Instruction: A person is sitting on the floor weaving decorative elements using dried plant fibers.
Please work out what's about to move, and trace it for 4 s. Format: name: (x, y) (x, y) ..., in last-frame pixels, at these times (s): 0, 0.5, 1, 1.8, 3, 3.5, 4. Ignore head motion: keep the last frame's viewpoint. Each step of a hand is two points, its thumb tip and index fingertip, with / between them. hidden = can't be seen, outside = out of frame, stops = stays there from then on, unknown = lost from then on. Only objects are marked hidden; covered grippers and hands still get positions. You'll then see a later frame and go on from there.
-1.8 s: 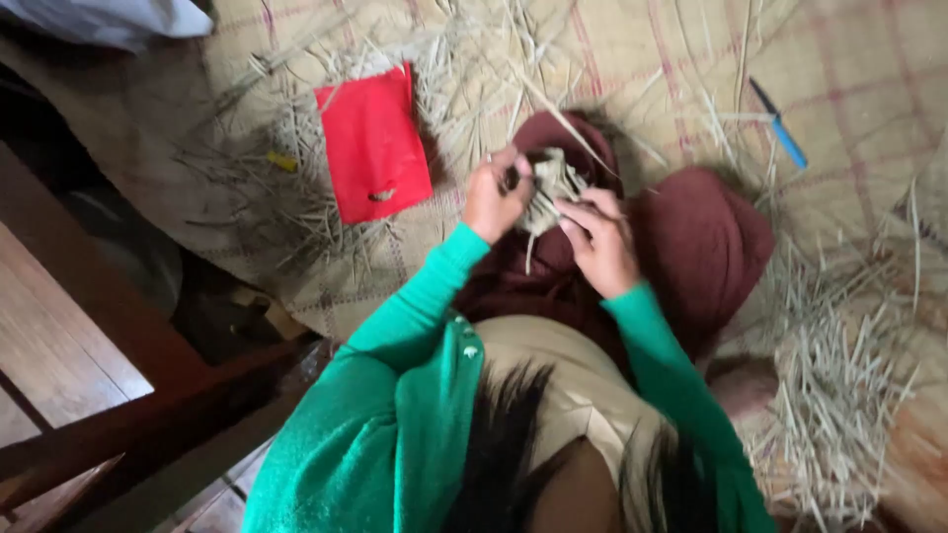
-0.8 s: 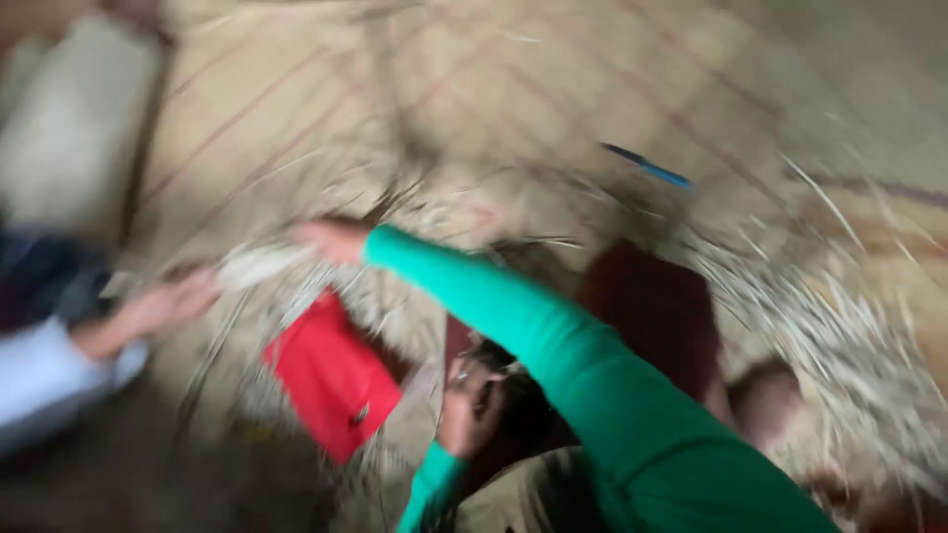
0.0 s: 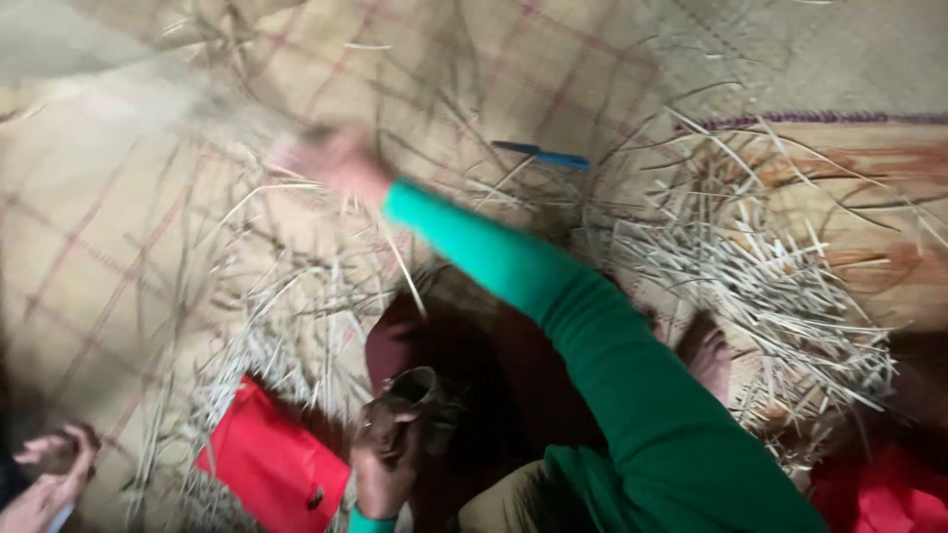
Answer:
small woven fiber basket: (419, 403) (400, 473) (408, 492) (369, 395) (376, 384) (375, 383) (367, 390)
bundle of long dried fibers: (230, 121) (514, 201) (540, 34) stops
left hand: (415, 428)/(418, 418) (399, 490)/(397, 470) (392, 507)/(384, 494) (357, 388)/(352, 380) (368, 386)/(350, 383) (365, 389)/(348, 385) (353, 399)/(345, 393)
right hand: (307, 163)/(322, 174) (629, 149)/(623, 149) (594, 127)/(581, 126) (376, 399)/(378, 399) (403, 379)/(375, 382) (413, 372)/(377, 373) (400, 382)/(370, 383)

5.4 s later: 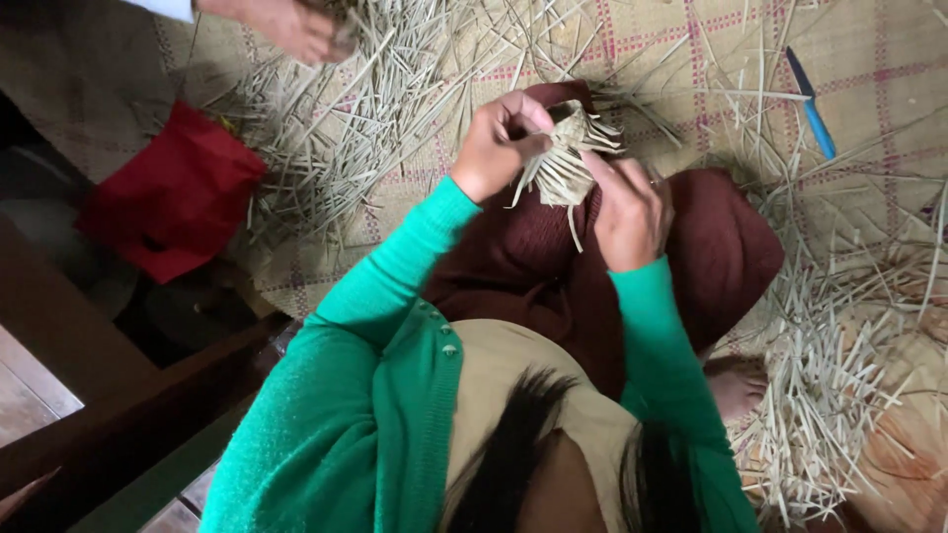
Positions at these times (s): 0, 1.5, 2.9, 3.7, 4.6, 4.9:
small woven fiber basket: (566, 155) (569, 194) (558, 221) (573, 178) (555, 218) (555, 229)
weaving tool with gray-blue handle: hidden hidden (599, 198) hidden (749, 168) (734, 162)
left hand: (547, 149)/(547, 132) (560, 171)/(529, 151) (552, 190)/(557, 175) (561, 176)/(558, 165) (557, 186)/(557, 167) (562, 191)/(561, 170)
right hand: (607, 189)/(585, 152) (624, 183)/(597, 175) (618, 177)/(607, 193) (620, 193)/(592, 208) (617, 186)/(601, 195) (586, 198)/(601, 202)

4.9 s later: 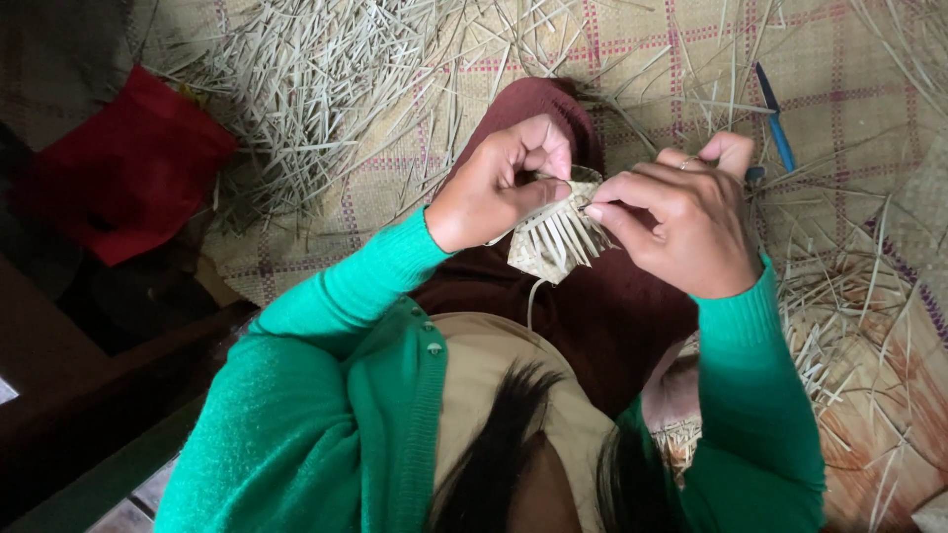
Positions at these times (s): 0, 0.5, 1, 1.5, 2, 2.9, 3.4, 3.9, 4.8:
small woven fiber basket: (557, 230) (565, 223) (555, 226) (552, 230) (560, 219) (565, 221) (555, 222) (609, 142) (605, 129)
weaving tool with gray-blue handle: (741, 178) (748, 186) (756, 194) hidden hidden hidden hidden hidden hidden
left hand: (565, 192)/(566, 171) (556, 192)/(567, 177) (554, 211)/(561, 175) (559, 212)/(562, 174) (562, 203)/(574, 158) (573, 210)/(585, 149) (562, 215)/(585, 160) (575, 172)/(582, 133) (583, 180)/(599, 158)
right hand: (592, 201)/(606, 207) (620, 191)/(623, 202) (609, 186)/(613, 216) (578, 213)/(603, 213) (585, 200)/(612, 218) (596, 196)/(592, 199) (577, 207)/(581, 203) (609, 228)/(590, 202) (615, 207)/(601, 179)

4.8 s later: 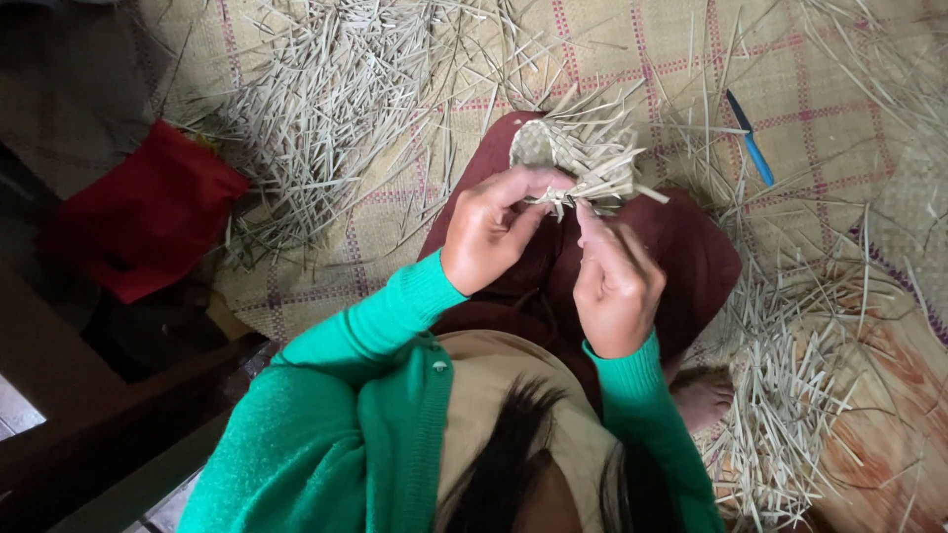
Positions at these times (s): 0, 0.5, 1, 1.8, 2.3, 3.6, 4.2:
small woven fiber basket: (575, 157) (569, 175) (583, 181) (539, 181) (573, 179) (570, 198) (555, 194)
right hand: (592, 226)/(576, 202) (581, 224)/(561, 194) (602, 221)/(584, 192) (583, 224)/(563, 198) (598, 213)/(581, 189) (593, 208)/(590, 201) (589, 202)/(587, 198)

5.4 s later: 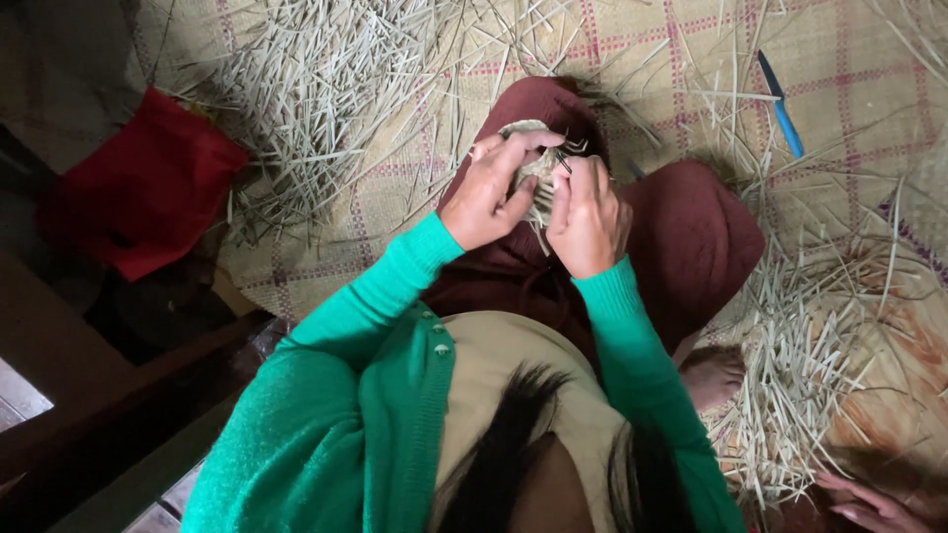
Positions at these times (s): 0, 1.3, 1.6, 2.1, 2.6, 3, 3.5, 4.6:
small woven fiber basket: (536, 166) (548, 199) (536, 217) (532, 228) (534, 231) (561, 209) (550, 206) (548, 211)
weaving tool with gray-blue handle: (566, 167) (695, 211) (688, 197) (688, 201) (674, 179) (584, 204) (724, 218) (719, 222)
left hand: (533, 184)/(555, 136) (530, 181)/(560, 137) (534, 185)/(558, 143) (535, 184)/(561, 149) (542, 190)/(570, 153) (538, 200)/(570, 143) stops
right hand: (560, 179)/(562, 175) (586, 191)/(557, 192) (579, 195)/(561, 198) (575, 203)/(562, 207) (565, 210)/(569, 216) (607, 201)/(591, 195) (595, 204)/(577, 193) (590, 207)/(565, 192)

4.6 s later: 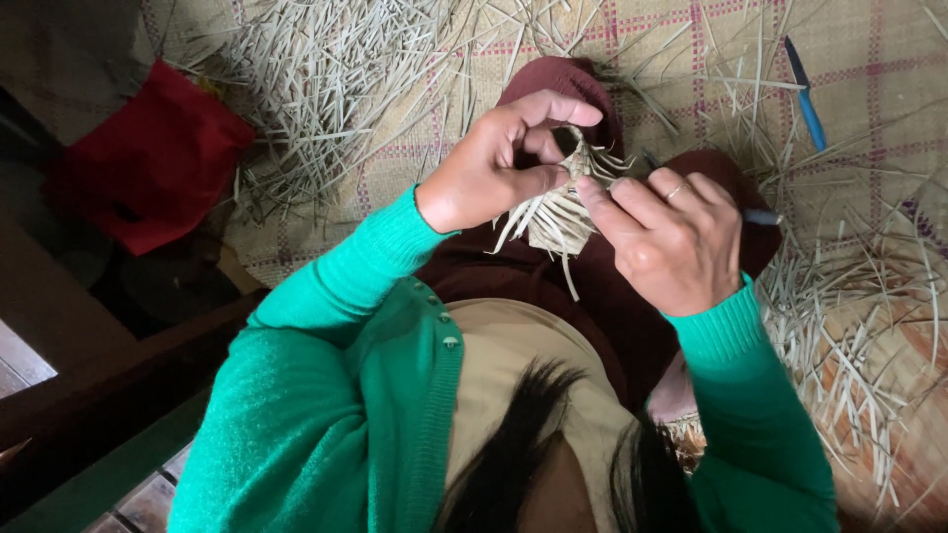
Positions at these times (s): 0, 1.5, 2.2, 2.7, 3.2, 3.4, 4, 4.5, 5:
small woven fiber basket: (564, 197) (588, 235) (582, 179) (572, 131) (536, 131) (539, 143) (547, 132) (544, 127) (552, 143)
weaving tool with gray-blue handle: (749, 216) (764, 200) hidden hidden hidden hidden (597, 135) (581, 130) hidden
left hand: (555, 180)/(593, 120) (577, 215)/(607, 179) (573, 174)/(608, 118) (576, 183)/(552, 167) (543, 157)/(529, 151) (517, 146)/(516, 143) (534, 147)/(536, 144) stops
right hand: (610, 194)/(584, 177) (637, 236)/(624, 235) (594, 192)/(605, 193) (585, 175)/(590, 180) (589, 157)/(586, 156) (661, 159)/(656, 154) (567, 149)/(569, 142) (563, 150)/(573, 152) (594, 172)/(575, 157)

